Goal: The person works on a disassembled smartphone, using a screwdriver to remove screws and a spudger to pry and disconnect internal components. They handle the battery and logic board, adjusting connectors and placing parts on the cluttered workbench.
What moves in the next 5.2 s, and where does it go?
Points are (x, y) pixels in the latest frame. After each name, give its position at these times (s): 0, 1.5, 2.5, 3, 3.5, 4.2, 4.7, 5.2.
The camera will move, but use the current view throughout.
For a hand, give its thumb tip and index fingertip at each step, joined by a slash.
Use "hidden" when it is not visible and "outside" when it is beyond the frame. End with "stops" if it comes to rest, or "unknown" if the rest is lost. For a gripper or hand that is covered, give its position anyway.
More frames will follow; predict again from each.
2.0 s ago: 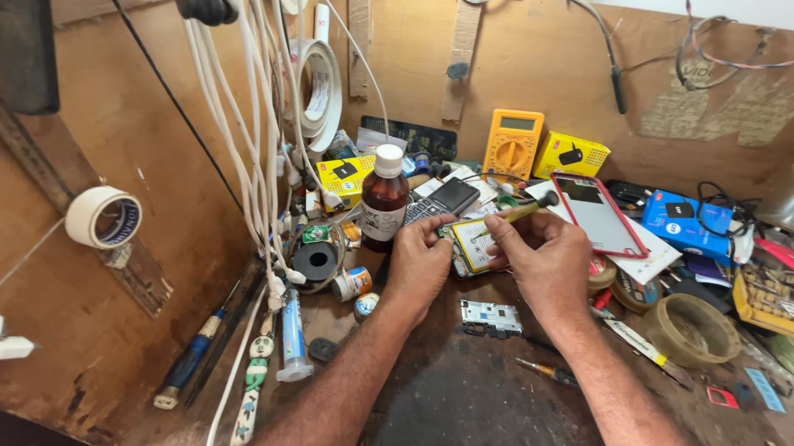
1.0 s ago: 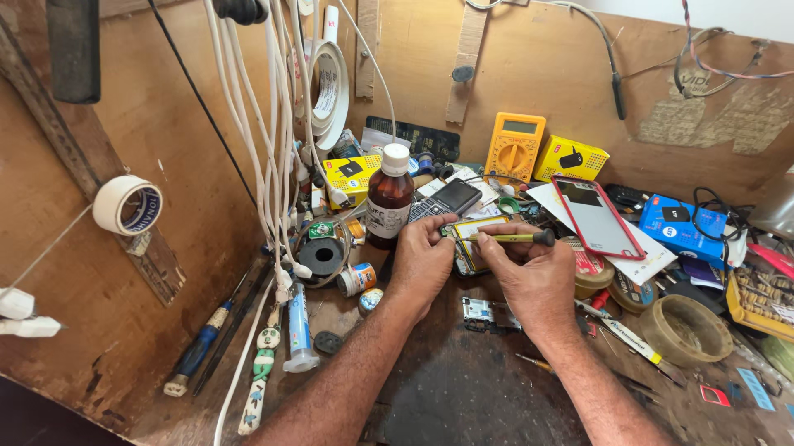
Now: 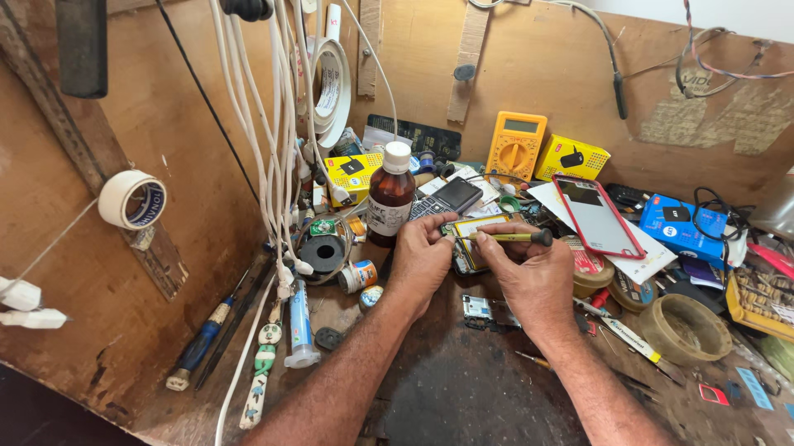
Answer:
yellow-green screwdriver with black cap: (514, 237) (538, 319) hidden hidden hidden hidden hidden hidden
left hand: (453, 239)/(457, 218) (449, 241)/(456, 217) (447, 241)/(449, 216) (448, 240)/(450, 218) (457, 234)/(469, 227) (471, 227)/(468, 237) (466, 223)/(462, 238) (464, 224)/(460, 239)
right hand: (482, 240)/(481, 231) (477, 241)/(483, 240) (472, 234)/(476, 236) (459, 242)/(468, 241) (482, 232)/(481, 239) (482, 235)/(497, 205) (474, 238)/(476, 235) (476, 235)/(477, 237)

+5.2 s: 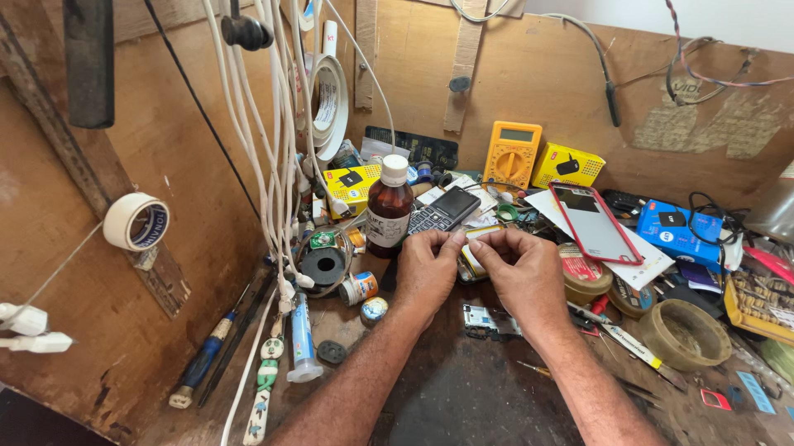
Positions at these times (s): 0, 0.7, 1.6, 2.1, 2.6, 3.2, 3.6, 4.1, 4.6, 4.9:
left hand: (463, 234)/(459, 248) (462, 237)/(460, 246) (449, 245)/(452, 227) stops

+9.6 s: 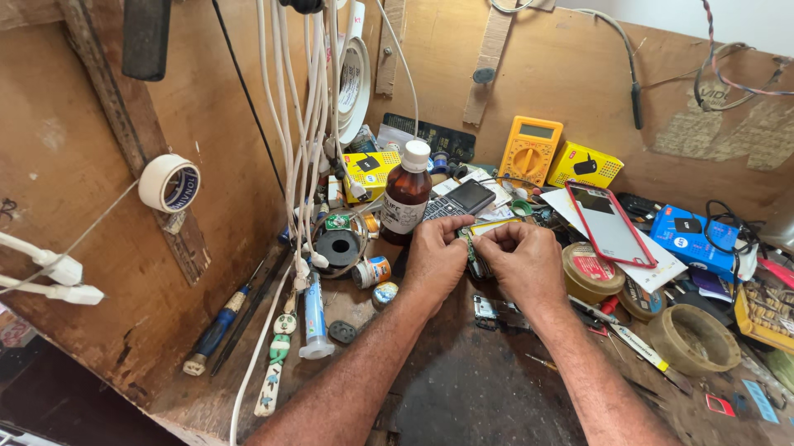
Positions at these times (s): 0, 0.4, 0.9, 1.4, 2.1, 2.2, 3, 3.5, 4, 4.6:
right hand: (479, 241)/(489, 244) (478, 243)/(488, 245) (479, 242)/(489, 244) (480, 245)/(488, 247) (479, 241)/(489, 245) (480, 243)/(489, 245) (485, 245)/(489, 245) (487, 246)/(488, 247) (511, 251)/(508, 243) (501, 269)/(510, 265)

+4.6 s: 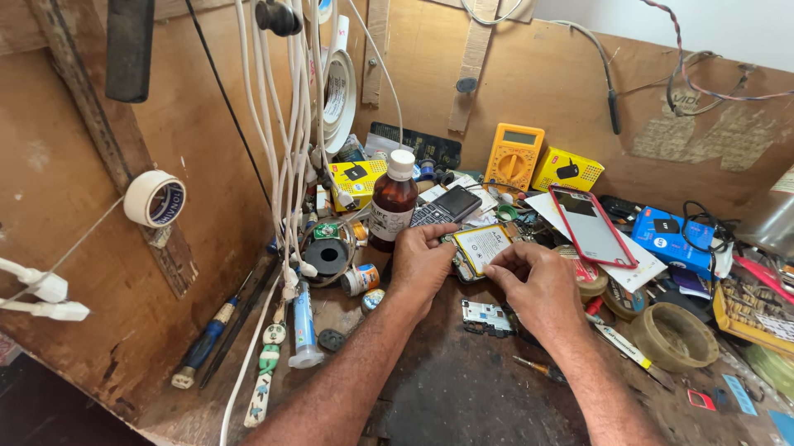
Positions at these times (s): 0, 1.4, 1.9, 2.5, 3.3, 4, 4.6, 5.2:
right hand: (489, 272)/(498, 268) (483, 264)/(493, 269) (466, 245)/(475, 246) (466, 249)/(476, 247) (472, 264)/(481, 266) (479, 262)/(475, 239) (481, 302)/(474, 276) (483, 313)/(487, 281)

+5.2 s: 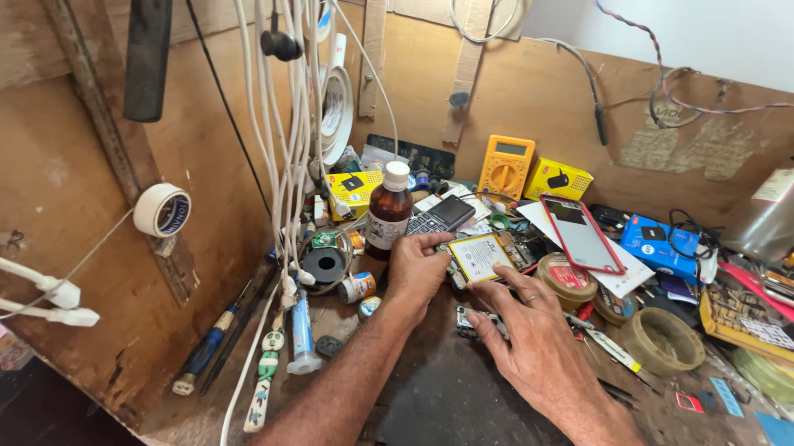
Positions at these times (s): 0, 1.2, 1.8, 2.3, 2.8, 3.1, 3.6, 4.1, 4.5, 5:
opened smartphone with yellow-edged battery: (484, 258) (488, 257) (489, 259) (489, 259) (489, 251) (498, 233) (519, 227) (478, 269) (466, 255) (468, 258)
left hand: (446, 258)/(452, 238) (453, 252)/(454, 238) (455, 254)/(454, 240) (442, 238)/(456, 241) (441, 236)/(455, 231) (443, 227)/(455, 217) (466, 226)/(479, 219) (468, 239)/(478, 241) (452, 228)/(460, 223) (452, 233)/(461, 229)
right hand: (474, 318)/(477, 287) (472, 320)/(480, 290) (472, 324)/(481, 291) (474, 324)/(486, 289) (521, 281)/(532, 262) (562, 268)/(560, 266) (545, 226)/(533, 235) (522, 263)/(511, 269) (522, 292)/(527, 288) (566, 317)/(567, 314)

